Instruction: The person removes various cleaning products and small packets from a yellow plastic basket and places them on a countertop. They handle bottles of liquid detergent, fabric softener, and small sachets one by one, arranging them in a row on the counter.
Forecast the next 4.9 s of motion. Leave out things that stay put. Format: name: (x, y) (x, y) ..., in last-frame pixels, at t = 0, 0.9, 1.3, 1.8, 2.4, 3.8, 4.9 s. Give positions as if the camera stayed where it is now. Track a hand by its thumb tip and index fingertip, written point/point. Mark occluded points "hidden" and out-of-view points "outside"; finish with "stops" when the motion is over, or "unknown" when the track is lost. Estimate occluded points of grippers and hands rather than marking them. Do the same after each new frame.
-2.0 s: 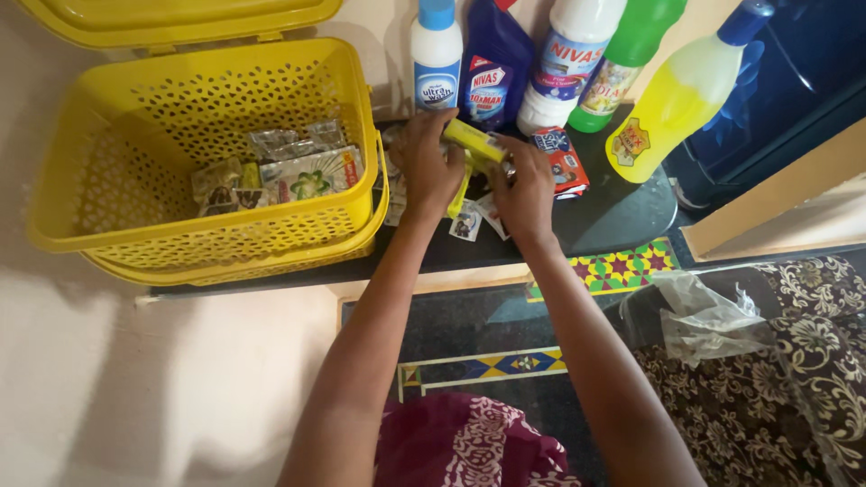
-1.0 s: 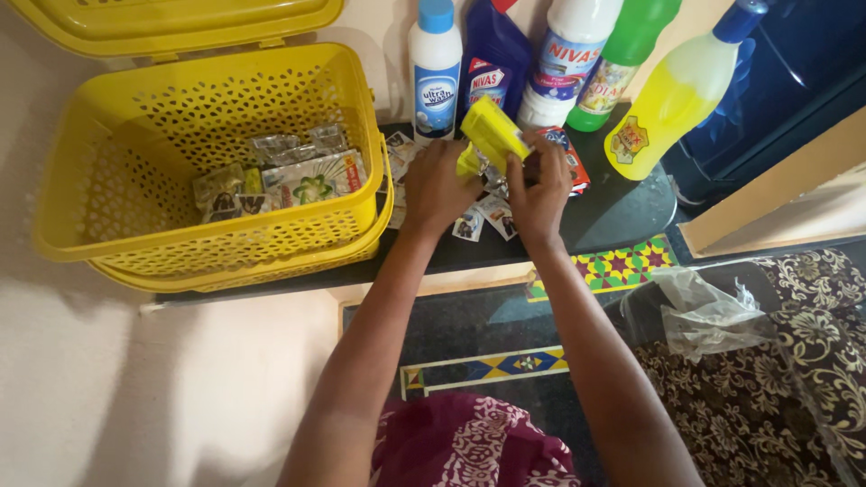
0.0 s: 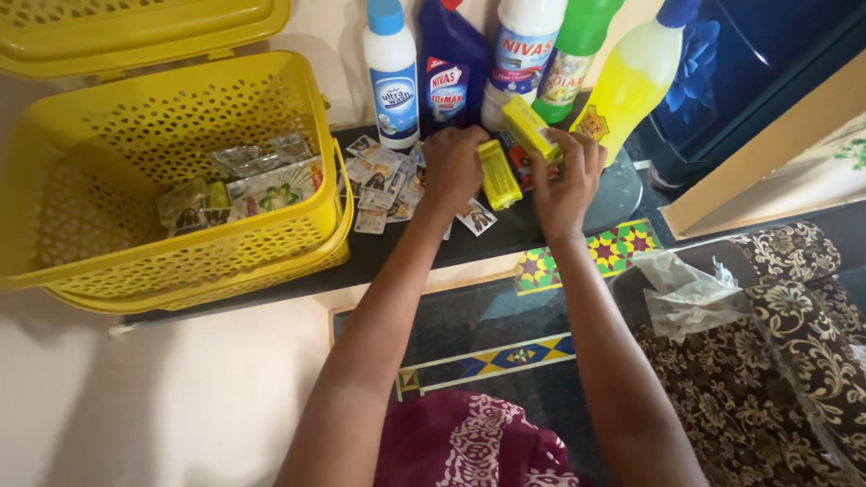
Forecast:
yellow wrapped soap bar: (529, 127) (506, 138) (509, 135) (513, 134) (514, 140) (459, 129) (494, 155)
left hand: (476, 149)/(483, 133) (460, 173)/(468, 136) (470, 174)/(472, 152) (452, 169)/(457, 170) (456, 174)/(465, 156) (475, 159)/(432, 99) (471, 146)/(465, 148)
right hand: (538, 154)/(550, 132) (485, 193)/(500, 163) (491, 187)/(507, 160) (501, 173)/(513, 159) (514, 168)/(532, 136) (485, 190)/(508, 164) (496, 177)/(521, 145)

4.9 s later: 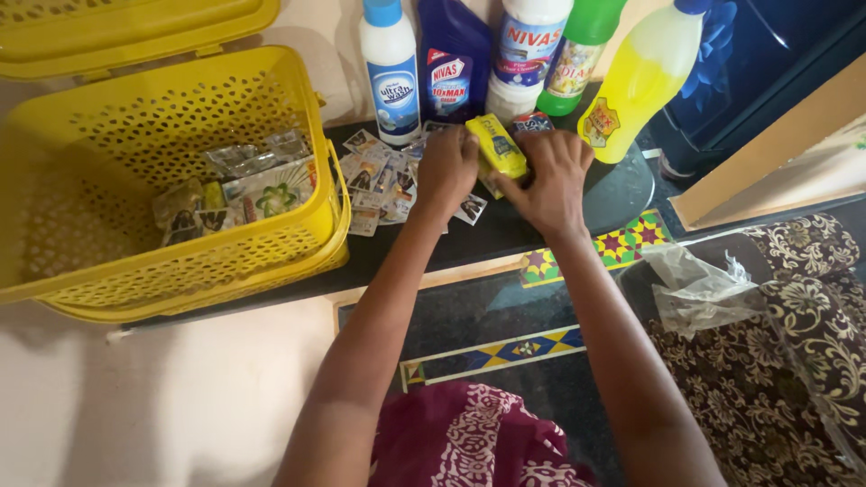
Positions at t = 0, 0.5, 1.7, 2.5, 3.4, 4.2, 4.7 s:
yellow wrapped soap bar: (497, 146) (502, 145) (487, 115) stops
yellow wrapped soap bar: (491, 180) (506, 181) (428, 142) stops
bunch of Ariel detergent packets: (271, 192) (271, 192) (271, 192) (271, 192) (271, 192) (238, 185) (228, 169)
red and blue soap packet: (533, 126) (535, 145) (528, 119) stops
left hand: (474, 137)/(468, 140) (481, 147)/(470, 122) (475, 172)/(488, 146) (153, 129)/(156, 126) (187, 207)/(188, 204) (224, 222)/(223, 220) (177, 212)/(163, 153)
right hand: (499, 169)/(524, 136) (563, 144)/(555, 134) (532, 156)/(526, 145) (206, 147)/(175, 146) (206, 207)/(239, 195) (237, 191)/(202, 137) (242, 218)/(213, 145)

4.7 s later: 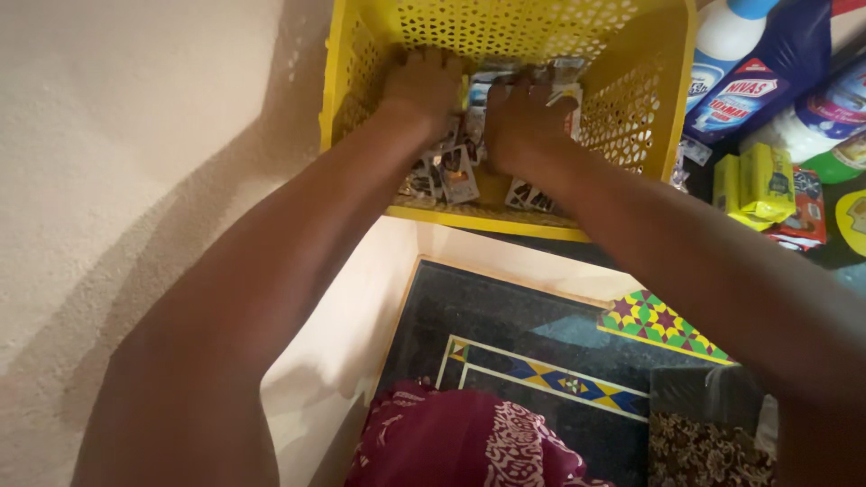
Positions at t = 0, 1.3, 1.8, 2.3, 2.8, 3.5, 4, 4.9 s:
yellow wrapped soap bar: (463, 92) (442, 108) (438, 85) hidden hidden hidden hidden hidden
bunch of Ariel detergent packets: (521, 115) (490, 120) (500, 95) (497, 86) (509, 88) (545, 62) (593, 49) (863, 136)
left hand: (430, 124)/(451, 67) (471, 88)/(451, 72) (461, 43)/(453, 41) (462, 50)/(463, 50) (428, 153)/(429, 127) (462, 43)/(462, 16) unknown
right hand: (489, 161)/(508, 85) (514, 152)/(512, 116) (514, 111)/(501, 54) (508, 108)/(512, 72) (520, 104)/(530, 68) (548, 77)/(570, 15) (603, 27)/(626, 2) outside

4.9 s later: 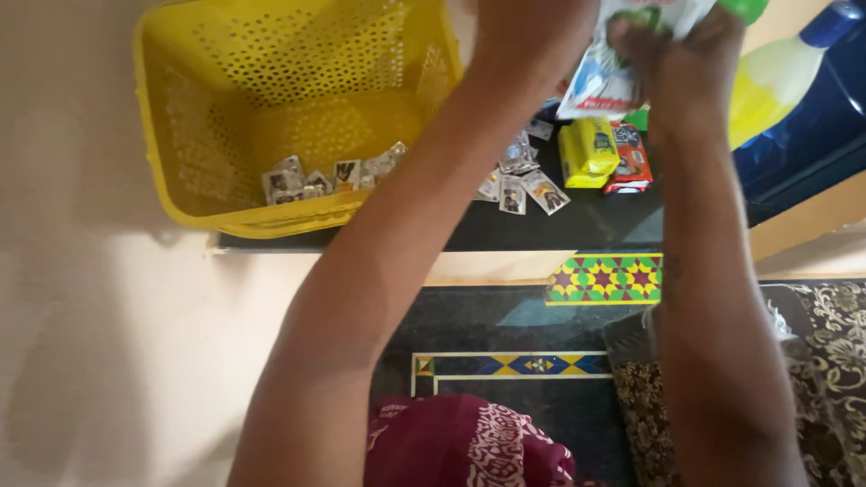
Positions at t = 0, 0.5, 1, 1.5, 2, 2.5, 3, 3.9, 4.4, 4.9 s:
bunch of Ariel detergent packets: (616, 61) (577, 126) (549, 131) (534, 128) (549, 108) (554, 112) (545, 116) (520, 167) (516, 169) (498, 163)
red and blue soap packet: (629, 157) (629, 157) (629, 157) (629, 157) (629, 157) (629, 157) (629, 157) (673, 148) (651, 147) (662, 142)
right hand: (619, 35)/(638, 13) (559, 137)/(568, 125) (532, 142)/(572, 112) (517, 147)/(583, 111) (506, 151)/(545, 113) (527, 142)/(546, 123) (557, 140)/(574, 130) (653, 164)/(678, 158) (651, 184)/(641, 162) (646, 173)/(644, 158)

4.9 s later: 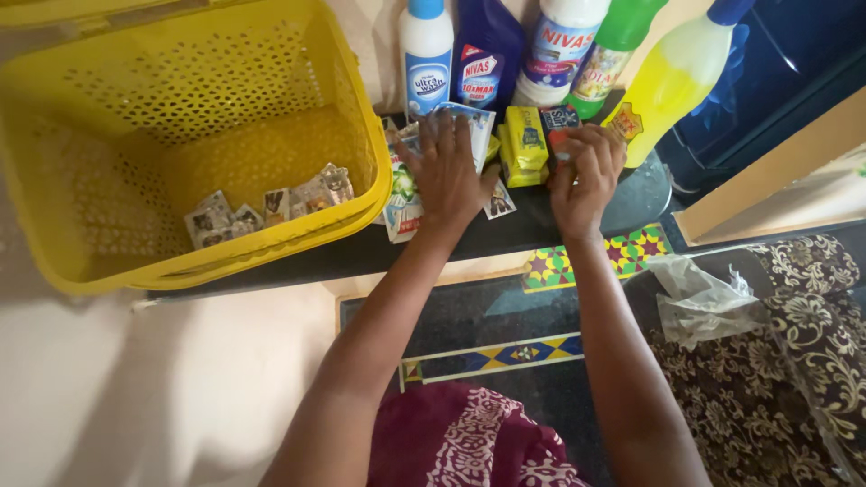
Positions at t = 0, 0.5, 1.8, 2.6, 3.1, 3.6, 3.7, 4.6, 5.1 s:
yellow wrapped soap bar: hidden (480, 143) (540, 127) (542, 119) (540, 123) (535, 126) (534, 126) (491, 95) (491, 95)
red and blue soap packet: (562, 133) (555, 115) stops
left hand: (490, 164)/(460, 115) (464, 155)/(451, 113) (499, 177)/(503, 160) (526, 183)/(519, 123) (519, 181)/(505, 132) (523, 180)/(510, 131) (522, 179)/(509, 130) (481, 155)/(495, 125) (347, 89)/(353, 74)
right hand: (569, 161)/(563, 146) (480, 164)/(485, 135) (524, 147)/(557, 130) (553, 143)/(568, 120) (568, 140)/(568, 126) (549, 144)/(557, 133) (549, 144)/(557, 134) (508, 149)/(509, 135) (361, 71)/(349, 47)

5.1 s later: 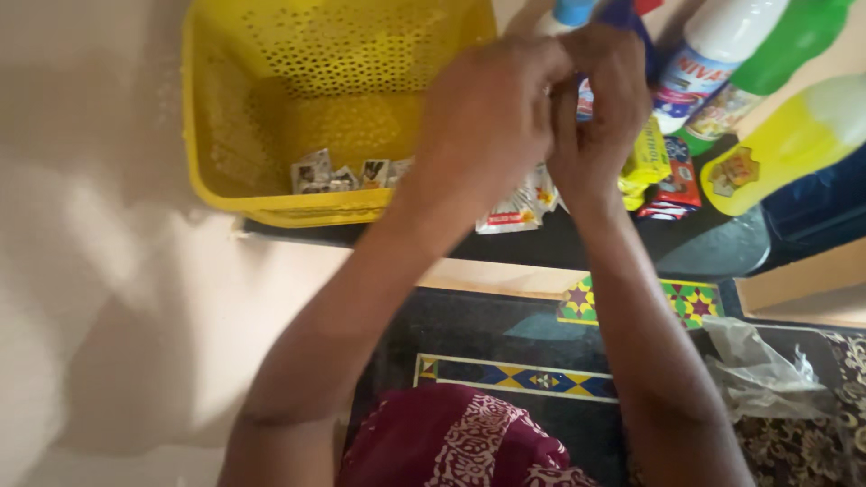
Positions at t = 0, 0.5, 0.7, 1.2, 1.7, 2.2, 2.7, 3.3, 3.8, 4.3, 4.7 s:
bunch of small silver sachets: (352, 173) (352, 173) (352, 173) (377, 166) (386, 159) (384, 160) (378, 153) (375, 160) (381, 153) (404, 97) (418, 115)
yellow plastic basket with lid: (338, 97) (338, 97) (338, 97) (338, 97) (377, 102) (374, 110) (376, 116) (382, 129) (382, 128) (396, 130) (411, 147)
left hand: (543, 90)/(552, 79) (281, 132)/(285, 122) (293, 165)/(295, 160) (312, 186)/(311, 182) (338, 182)/(334, 179) (355, 177)/(350, 173) (371, 176)/(361, 165) (354, 162)/(352, 151) (365, 173)/(350, 140) (393, 161)/(376, 129) (403, 169)/(403, 153)
right hand: (561, 78)/(564, 56) (377, 141)/(360, 102) (405, 173)/(399, 123) (408, 177)/(415, 131) (403, 193)/(422, 122) (409, 195)/(411, 142) (385, 194)/(373, 131) (375, 169)/(372, 139) (387, 168)/(362, 126) (417, 110)/(416, 81) (426, 126)/(425, 79)

